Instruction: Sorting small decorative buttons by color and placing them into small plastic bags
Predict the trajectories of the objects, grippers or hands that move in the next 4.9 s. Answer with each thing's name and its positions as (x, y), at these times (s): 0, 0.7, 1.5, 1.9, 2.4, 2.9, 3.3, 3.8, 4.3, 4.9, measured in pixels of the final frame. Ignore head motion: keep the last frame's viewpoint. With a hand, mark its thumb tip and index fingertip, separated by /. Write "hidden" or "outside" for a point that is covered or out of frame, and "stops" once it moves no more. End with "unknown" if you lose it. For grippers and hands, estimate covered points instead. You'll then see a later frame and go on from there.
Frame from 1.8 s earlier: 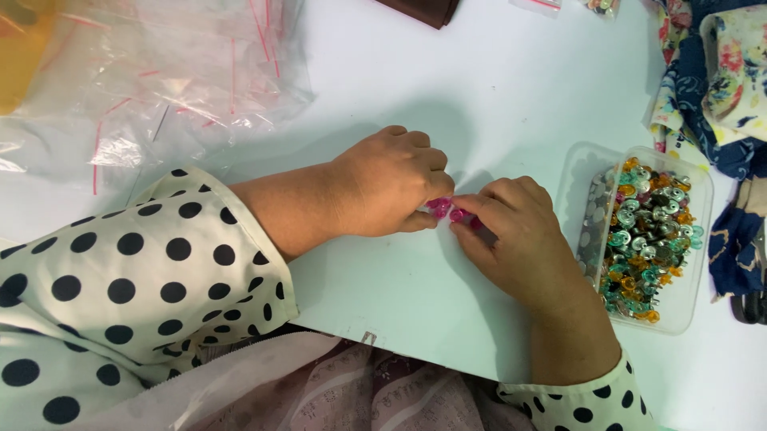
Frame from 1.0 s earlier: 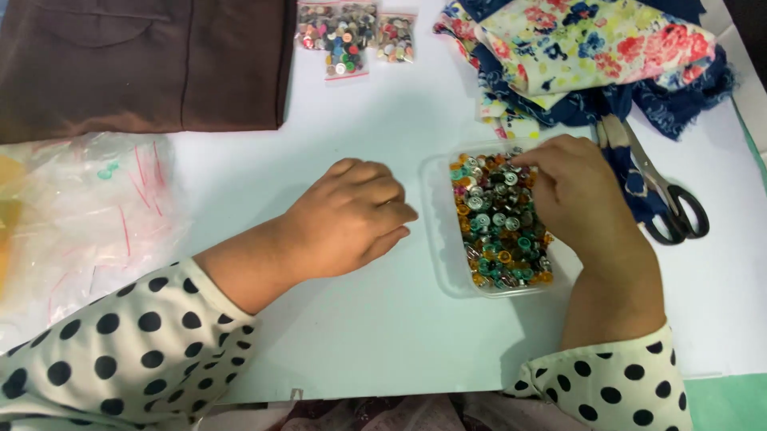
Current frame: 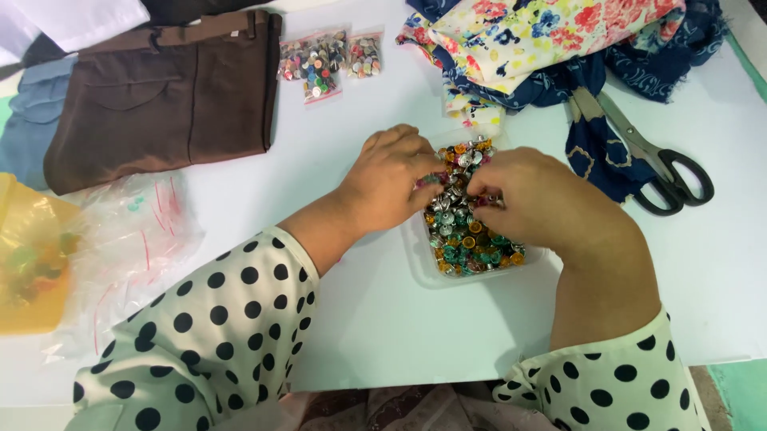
pink button: (429, 180) (441, 174) (280, 241) (273, 230) (284, 244) (294, 257) (300, 258) (300, 257) (305, 260) hidden
pink button: (481, 201) (400, 240) (282, 298) (285, 252) (315, 242) (312, 246) (313, 251) (313, 250) (317, 249) hidden
left hand: (439, 191)/(444, 170) (438, 182)/(441, 171) (275, 242)/(282, 242) (271, 230)/(268, 232) (280, 245)/(268, 261) (288, 250)/(272, 263) (297, 259)/(283, 265) (292, 253)/(283, 263) (301, 272)/(296, 258) (279, 252)/(280, 239)
right hand: (482, 214)/(475, 206) (475, 181)/(487, 189) (286, 301)/(282, 295) (287, 248)/(283, 243) (317, 236)/(310, 231) (314, 251)/(302, 236) (317, 261)/(305, 240) (317, 261)/(306, 239) (319, 260)/(316, 238) (338, 221)/(335, 199)

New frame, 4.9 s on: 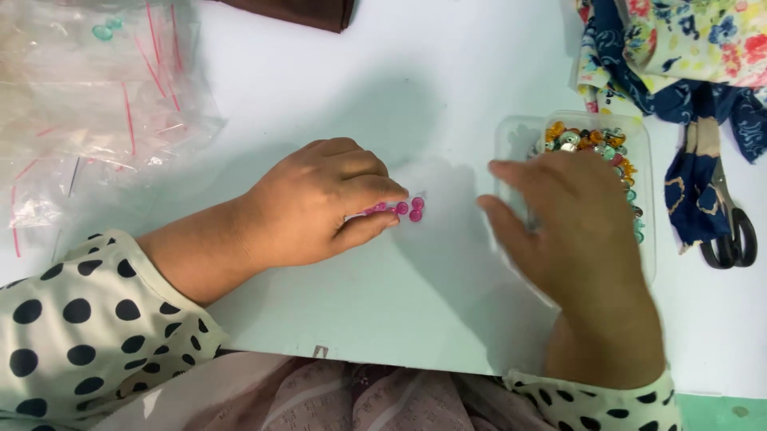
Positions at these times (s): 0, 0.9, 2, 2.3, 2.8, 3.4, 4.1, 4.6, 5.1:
pink button: hidden hidden (374, 149) (370, 176) (380, 187) (375, 188) (359, 188) hidden hidden
pink button: hidden (613, 159) (363, 221) (432, 183) (406, 200) hidden hidden hidden hidden
left hand: (396, 213)/(400, 195) (540, 173)/(522, 155) (373, 155)/(373, 151) (371, 179)/(364, 175) (369, 181)/(373, 188) (376, 190)/(372, 188) (357, 195)/(364, 186) (362, 233)/(375, 193) (379, 232)/(368, 200)
right hand: (482, 195)/(496, 168) (608, 159)/(615, 147) (367, 225)/(371, 215) (434, 184)/(438, 173) (416, 196)/(409, 191) (382, 231)/(384, 189) (390, 215)/(386, 200) (386, 229)/(386, 192) (393, 229)/(401, 207)

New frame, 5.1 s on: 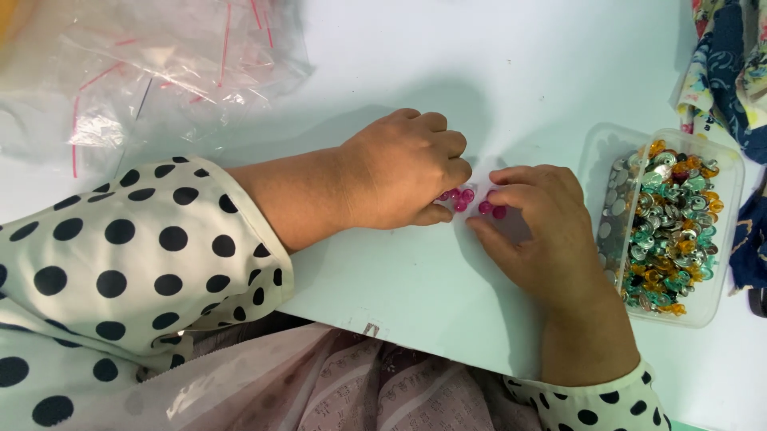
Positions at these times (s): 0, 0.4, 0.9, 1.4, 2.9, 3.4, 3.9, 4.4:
left hand: (444, 216)/(441, 181) (427, 210)/(442, 181) (424, 196)/(432, 179) (426, 206)/(429, 179) (425, 211)/(437, 179) (428, 203)/(433, 184) (452, 189)/(448, 175) (432, 327)/(436, 292)
right hand: (470, 218)/(491, 198) (494, 213)/(504, 215) (482, 202)/(494, 210) (510, 236)/(514, 206) (479, 234)/(486, 195) (454, 211)/(463, 189) (534, 191)/(521, 176) (515, 225)/(501, 218)

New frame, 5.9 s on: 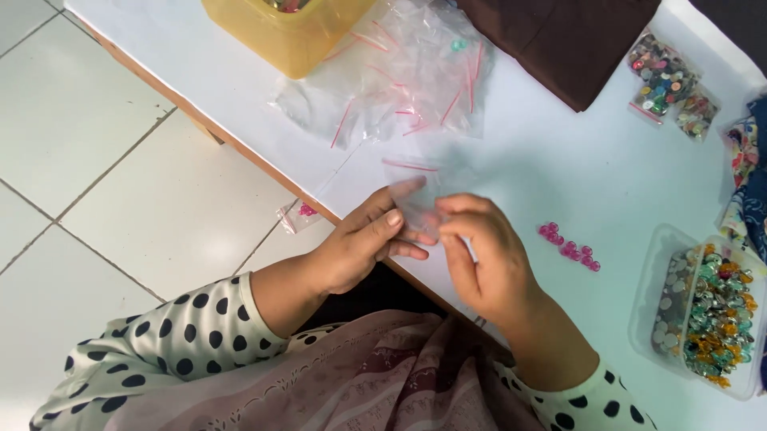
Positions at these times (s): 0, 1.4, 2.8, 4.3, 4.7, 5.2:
small clear zip bag with red seal: (413, 198) (619, 234) (614, 236) (591, 205) (590, 215) (588, 230)
left hand: (399, 217)/(421, 187) (600, 231)/(600, 228) (639, 233)/(669, 206) (588, 228)/(627, 183) (594, 247)/(626, 196) (589, 259)/(629, 213)
right hand: (447, 232)/(443, 229) (631, 241)/(646, 239) (615, 234)/(621, 236) (591, 258)/(581, 242) (631, 237)/(639, 228) (643, 242)/(641, 241)

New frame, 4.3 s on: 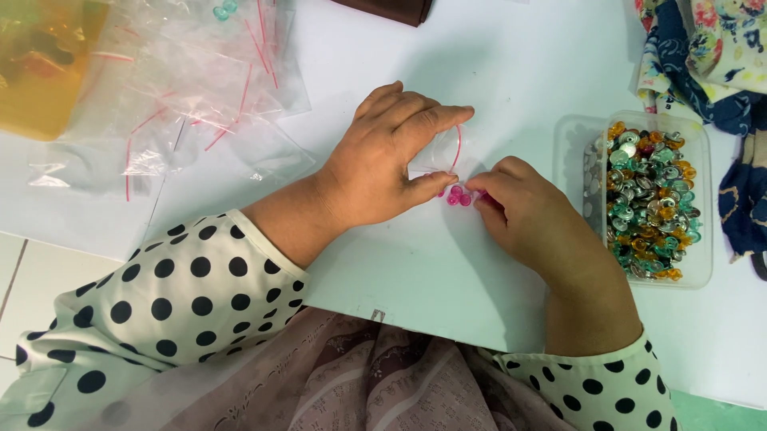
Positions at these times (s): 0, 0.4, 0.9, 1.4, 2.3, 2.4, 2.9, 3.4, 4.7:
small clear zip bag with red seal: (439, 153) (444, 165) (452, 182) (410, 103) (450, 177) (453, 183) (433, 129) (421, 104) (435, 152)
left hand: (451, 179)/(462, 115) (464, 199)/(472, 128) (467, 213)/(484, 147) (438, 126)/(427, 54) (466, 210)/(482, 141) (469, 218)/(487, 150) (456, 166)/(458, 91) (439, 138)/(439, 67) (453, 182)/(461, 114)
right hand: (483, 203)/(468, 188) (502, 172)/(502, 160) (497, 183)/(492, 185) (461, 207)/(450, 194) (493, 175)/(489, 184) (488, 176)/(480, 184) (494, 181)/(492, 172) (433, 192)/(415, 181) (486, 175)/(489, 168)

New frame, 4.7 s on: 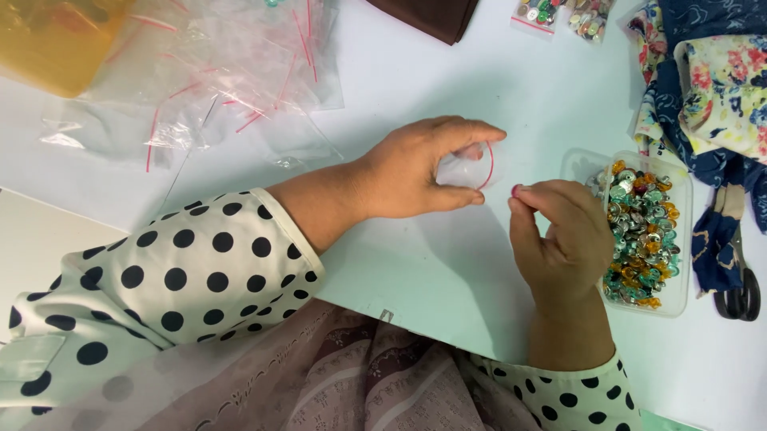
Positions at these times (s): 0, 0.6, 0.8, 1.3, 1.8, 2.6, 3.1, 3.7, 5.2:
small clear zip bag with red seal: (466, 166) (472, 191) (461, 127) (457, 125) (473, 188) (471, 187) (481, 198) (500, 175) (458, 213)
left hand: (479, 197)/(498, 134) (480, 224)/(506, 166) (475, 164)/(486, 94) (471, 157)/(482, 93) (482, 224)/(505, 159) (478, 224)/(497, 163) (481, 176)/(483, 174) (481, 184)/(485, 180) (481, 165)/(468, 167)
right hand: (514, 194)/(519, 188) (516, 207)/(511, 204) (522, 194)/(508, 190) (462, 220)/(430, 204) (531, 197)/(521, 187) (489, 206)/(490, 199) (516, 193)/(528, 185) (490, 197)/(497, 193) (482, 210)/(477, 196)

